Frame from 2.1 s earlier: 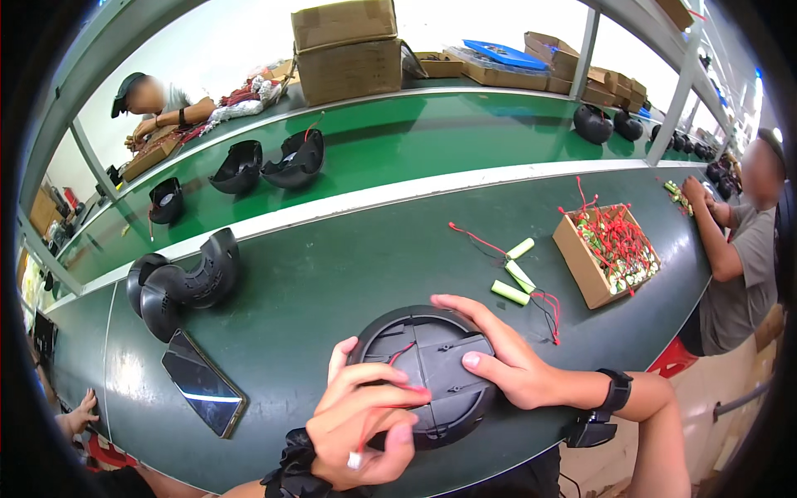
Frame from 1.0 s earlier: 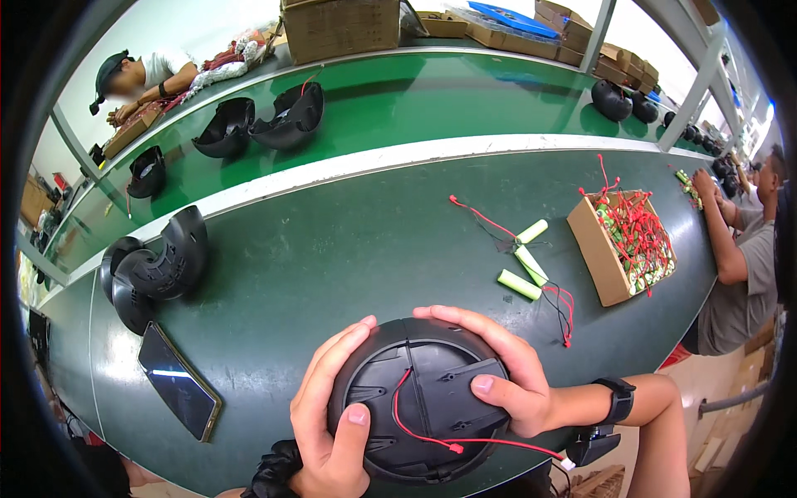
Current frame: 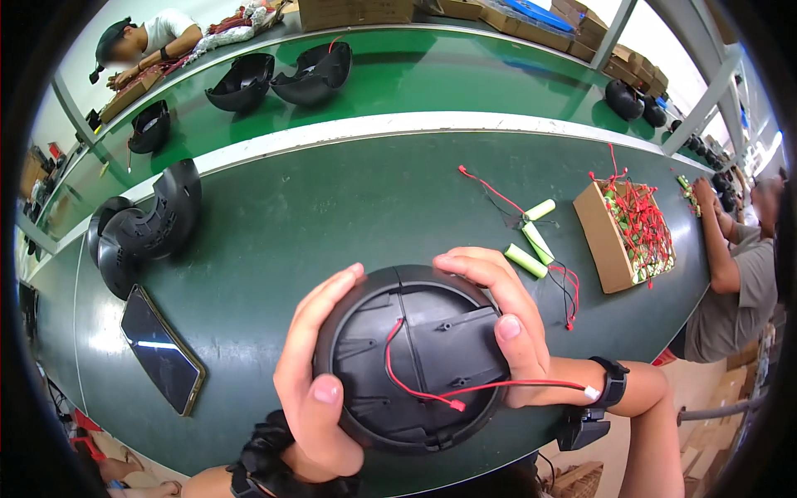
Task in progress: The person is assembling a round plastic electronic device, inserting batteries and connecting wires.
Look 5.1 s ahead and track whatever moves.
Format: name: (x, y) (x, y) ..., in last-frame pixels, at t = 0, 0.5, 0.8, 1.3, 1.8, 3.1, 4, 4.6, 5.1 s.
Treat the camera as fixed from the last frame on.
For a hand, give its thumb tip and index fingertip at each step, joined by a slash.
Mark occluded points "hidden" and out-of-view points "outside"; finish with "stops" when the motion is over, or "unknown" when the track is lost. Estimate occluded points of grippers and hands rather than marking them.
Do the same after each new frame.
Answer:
round black plastic housing with wires: (415, 359) (424, 366) (422, 353) (437, 355) (394, 380) (457, 55) (486, 57) stops
black half shell with red wire: (314, 75) (314, 75) (314, 75) (314, 75) (314, 75) (314, 75) (306, 307) (348, 346) (383, 344)
left hand: (319, 372)/(350, 281) (418, 460)/(379, 257) (417, 454)/(379, 258) (425, 434)/(379, 257) (308, 326)/(341, 248) (327, 298)/(311, 326) (372, 362)/(340, 269) (417, 406)/(391, 348) (426, 412)/(407, 373)
right hand: (503, 318)/(453, 260) (531, 353)/(461, 240) (470, 448)/(451, 251) (471, 411)/(481, 201) (423, 443)/(445, 253) (490, 94)/(495, 81) (351, 235)/(345, 264) (454, 362)/(452, 345) (519, 220)/(510, 169)

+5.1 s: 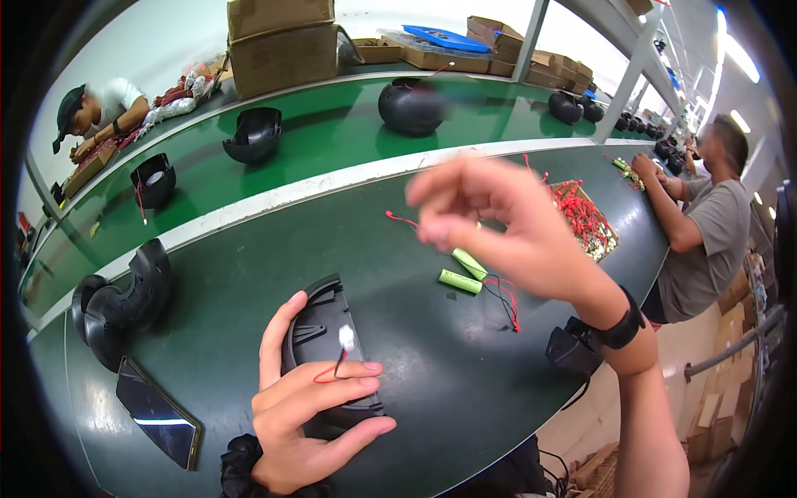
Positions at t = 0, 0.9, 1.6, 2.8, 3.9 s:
black half shell with red wire: (329, 354) (343, 335) (359, 340) (394, 343) (413, 343)
green battery with red lead: (460, 281) (423, 293) (391, 310) (386, 328) (396, 336)
left hand: (397, 422)/(369, 389) (400, 425)/(350, 388) (398, 448)/(362, 417) (417, 459)/(379, 438) (423, 463)/(381, 437)
right hand: (426, 247)/(416, 208) (418, 302)/(416, 278) (409, 314)/(406, 290) (388, 336)/(394, 333) (416, 350)/(399, 334)

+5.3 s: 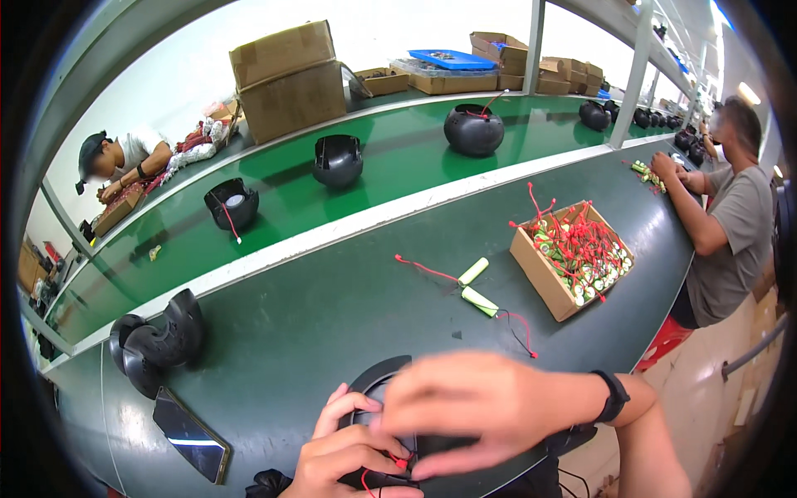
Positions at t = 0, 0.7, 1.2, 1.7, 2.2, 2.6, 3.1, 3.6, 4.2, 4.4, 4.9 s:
black half shell with red wire: (377, 411) (384, 423) (386, 422) (379, 416) (383, 430) (387, 427) (388, 431) (395, 432) (312, 386) (303, 385) (329, 404)
plain black half shell: (337, 162) (337, 162) (337, 162) (337, 162) (337, 162) (337, 162) (337, 162) (337, 162) (385, 145) (376, 161) (392, 401)
left hand: (421, 496)/(396, 473) (424, 497)/(390, 434) (427, 494)/(385, 434) (429, 487)/(399, 420) (380, 448)/(383, 445) (365, 442)/(373, 448) (367, 444)/(375, 450) (372, 451)/(379, 454) (275, 388)/(290, 399) (270, 382)/(288, 395) (299, 404)/(312, 411)
right hand: (422, 463)/(385, 423) (419, 394)/(393, 363) (437, 389)/(419, 357) (405, 483)/(385, 474) (412, 451)/(417, 432) (421, 452)/(418, 442) (427, 468)/(432, 460) (429, 458)/(442, 452) (387, 169)/(393, 151) (388, 139)/(390, 135) (353, 310)/(370, 311)

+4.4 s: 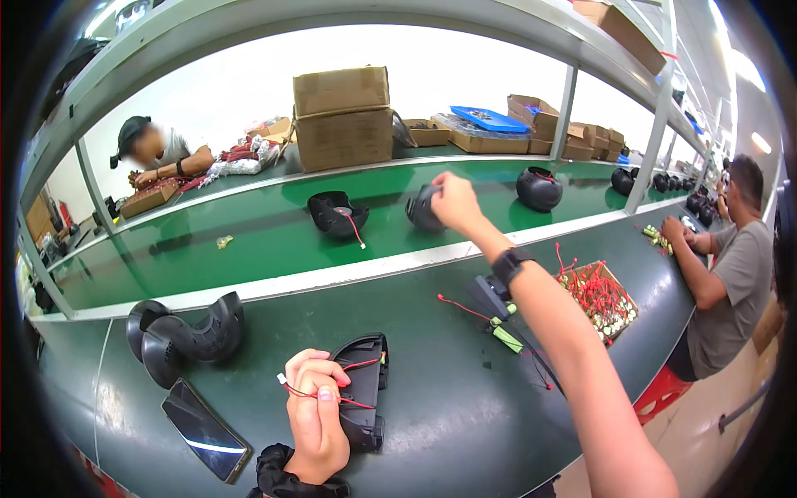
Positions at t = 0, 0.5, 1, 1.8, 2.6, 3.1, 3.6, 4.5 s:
black half shell with red wire: (357, 390) (382, 407) (389, 410) (398, 418) (404, 424) stops
plain black half shell: (426, 208) (436, 409) (446, 421) (454, 419) (459, 427) stops
left hand: (327, 384)/(339, 398) (356, 405)/(362, 414) (369, 413)/(372, 422) (381, 424)/(383, 432) (389, 433)/(385, 444) (388, 434)/(384, 445) (387, 439)/(383, 448) (395, 443)/(392, 449)
right hand: (437, 190)/(438, 186) (408, 329)/(419, 333) (439, 313)/(424, 354) (446, 408)/(425, 356) (452, 419)/(419, 360) (450, 422)/(419, 362) (454, 425)/(420, 365) (460, 421)/(422, 364)

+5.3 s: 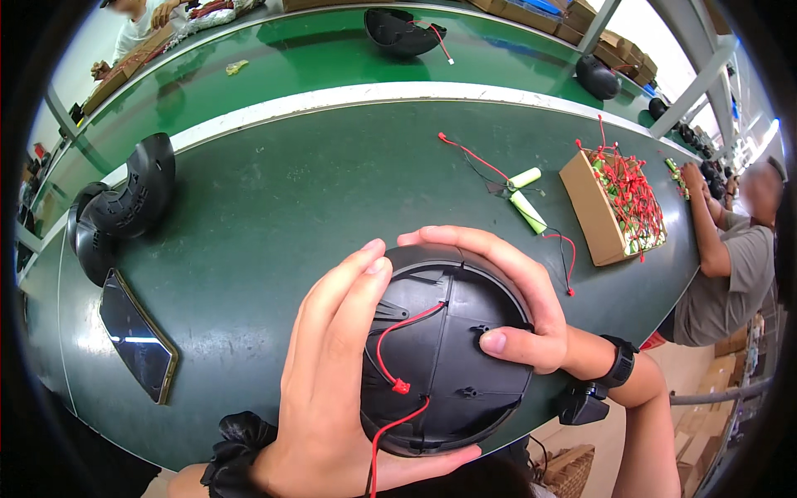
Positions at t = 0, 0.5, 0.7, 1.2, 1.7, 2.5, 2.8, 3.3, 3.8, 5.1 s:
black half shell with red wire: (400, 349) (403, 349) (405, 348) (403, 348) (405, 348) (406, 346) (405, 345) (412, 348) (414, 349) (404, 322)
plain black half shell: (481, 357) (485, 362) (487, 362) (481, 361) (481, 361) (483, 359) (482, 358) (483, 360) (484, 361) (500, 323)
left hand: (463, 448)/(408, 256) (464, 443)/(417, 262) (468, 443)/(419, 262) (466, 452)/(411, 261) (462, 447)/(419, 266) (469, 454)/(420, 254) (467, 450)/(423, 259) (466, 443)/(437, 265) (474, 440)/(449, 263) (469, 426)/(374, 234)
right hand: (481, 341)/(433, 226) (484, 346)/(439, 232) (485, 348)/(440, 230) (480, 346)/(433, 234) (483, 344)/(431, 237) (488, 331)/(436, 233) (487, 331)/(438, 228) (491, 337)/(444, 234) (494, 346)/(442, 239) (542, 229)/(464, 243)

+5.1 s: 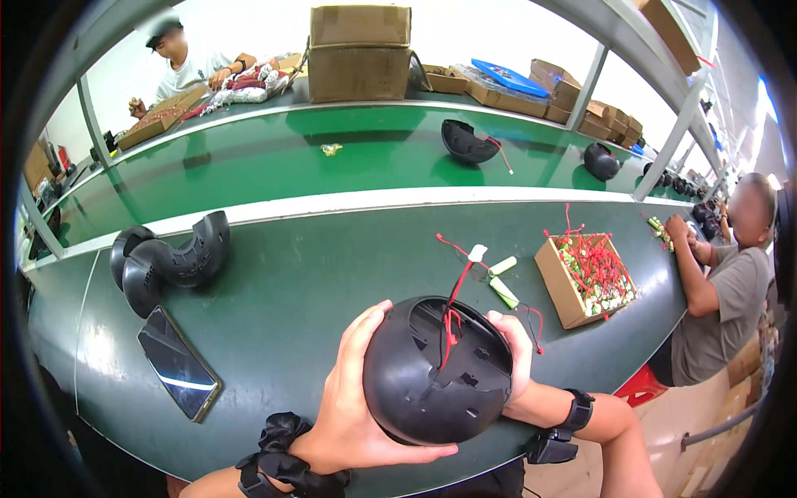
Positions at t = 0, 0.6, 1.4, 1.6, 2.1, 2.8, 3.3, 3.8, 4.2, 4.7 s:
black half shell with red wire: (401, 371) (337, 255) (385, 133) stops
plain black half shell: (474, 373) (409, 259) (417, 138) stops
black half shell with red wire: (470, 143) (470, 143) (470, 143) (477, 140) (496, 128) (384, 353) (383, 356) (394, 379) (387, 384) (389, 389)
green battery with red lead: (503, 293) (503, 293) (503, 293) (503, 293) (503, 293) (503, 293) (503, 293) (503, 292) (484, 299) (438, 358)
left hand: (447, 445)/(381, 307) (361, 368)/(300, 272) (389, 371)/(363, 320) (385, 367)/(366, 334) (370, 345)/(368, 320) (408, 414)/(405, 383) (417, 441)/(414, 393) (424, 447)/(419, 408) (428, 461)/(418, 418) (438, 455)/(428, 433)
right hand: (499, 303)/(444, 315) (418, 315)/(409, 190) (409, 126)/(449, 108) (485, 147)/(491, 145) (503, 129)/(499, 135) (443, 404)/(429, 401) (449, 381)/(445, 367) (509, 291)/(516, 280) (491, 305)/(488, 290) (444, 365)/(445, 349)

